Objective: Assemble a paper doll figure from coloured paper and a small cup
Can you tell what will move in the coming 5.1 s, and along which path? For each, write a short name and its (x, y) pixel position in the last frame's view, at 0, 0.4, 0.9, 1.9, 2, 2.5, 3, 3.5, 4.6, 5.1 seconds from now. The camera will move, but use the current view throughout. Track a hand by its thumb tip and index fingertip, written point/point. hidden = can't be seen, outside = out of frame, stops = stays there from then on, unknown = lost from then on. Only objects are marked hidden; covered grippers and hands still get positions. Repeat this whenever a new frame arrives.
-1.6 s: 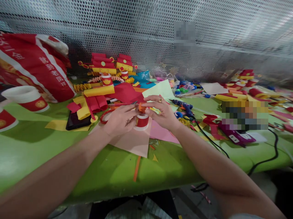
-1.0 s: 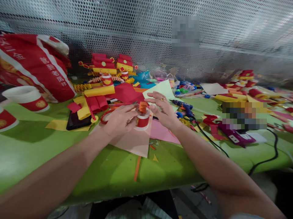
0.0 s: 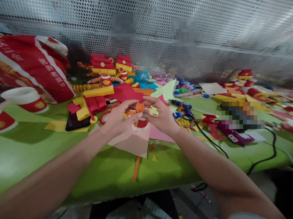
small folded orange paper piece: (140, 108) (133, 107) (138, 123) (140, 124) (140, 124) (141, 126) stops
blue hot glue gun: (184, 106) hidden hidden (190, 88) (186, 86) (175, 85) (168, 97) (165, 101) stops
left hand: (142, 114)/(139, 104) (137, 111)/(135, 107) (141, 128)/(140, 121) (143, 129)/(143, 125) (144, 129)/(143, 125) (144, 132)/(144, 125) stops
right hand: (141, 114)/(141, 100) (159, 101)/(159, 98) unknown

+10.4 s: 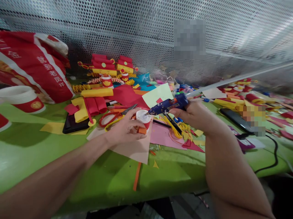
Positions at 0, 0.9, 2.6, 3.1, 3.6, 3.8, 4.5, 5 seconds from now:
small folded orange paper piece: (142, 131) (142, 131) (134, 108) (144, 106) (144, 108) (144, 108) (144, 109) (143, 112)
blue hot glue gun: (171, 105) (173, 106) (187, 106) (188, 108) (189, 111) stops
left hand: (145, 137)/(145, 132) (145, 137)/(145, 132) (141, 108)/(137, 109) (149, 108)/(146, 108) (149, 111)/(145, 108) (149, 112)/(145, 108) (148, 114)/(145, 112) (148, 116)/(147, 115)
right hand: (167, 111)/(178, 117) (170, 112)/(180, 117) (184, 107)/(190, 110) (173, 97)/(172, 99) (159, 106)/(159, 107) (153, 114)/(152, 110) (145, 123)/(147, 111) (146, 123)/(142, 114)

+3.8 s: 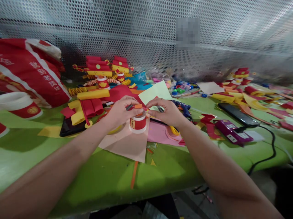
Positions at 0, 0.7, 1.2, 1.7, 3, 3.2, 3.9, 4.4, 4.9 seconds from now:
small folded orange paper piece: (138, 107) (138, 109) (138, 111) (139, 114) stops
left hand: (144, 111)/(140, 108) (142, 113)/(140, 111) (143, 115)/(143, 114) (134, 115)/(140, 115) (142, 124)/(139, 118) stops
right hand: (148, 113)/(146, 109) (140, 122)/(142, 110) (142, 122)/(137, 114) (143, 122)/(138, 116) (142, 123)/(140, 117) stops

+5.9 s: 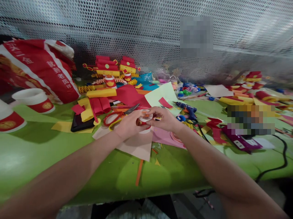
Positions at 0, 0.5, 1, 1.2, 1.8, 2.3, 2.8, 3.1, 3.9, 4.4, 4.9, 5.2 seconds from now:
left hand: (148, 125)/(144, 120) (147, 125)/(145, 119) (148, 126)/(146, 117) (147, 126)/(145, 118) (147, 126)/(145, 115) (147, 126)/(146, 112) (148, 126)/(143, 118) (148, 126)/(143, 118) (147, 127)/(145, 114) (147, 127)/(147, 114) (147, 127)/(147, 114) (147, 127)/(141, 105)
right hand: (147, 123)/(146, 117) (147, 123)/(146, 118) (146, 123)/(146, 117) (147, 123)/(146, 117) (147, 123)/(146, 117) (147, 123)/(146, 117) (147, 123)/(146, 117) (147, 123)/(145, 117) (147, 123)/(146, 115) (147, 123)/(146, 114) (147, 124)/(146, 113) (148, 119)/(148, 106)

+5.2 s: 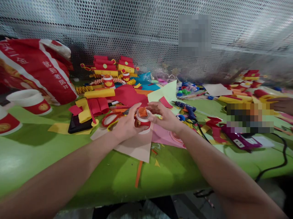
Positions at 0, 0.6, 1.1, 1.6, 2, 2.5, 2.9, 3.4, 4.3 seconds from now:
right hand: (147, 120)/(147, 107) (144, 113)/(143, 110) (148, 114)/(144, 105) (151, 114)/(145, 112) (153, 114)/(147, 116) (154, 113)/(147, 112) (152, 115)/(144, 112) (155, 113)/(146, 115) (154, 115)/(146, 109)

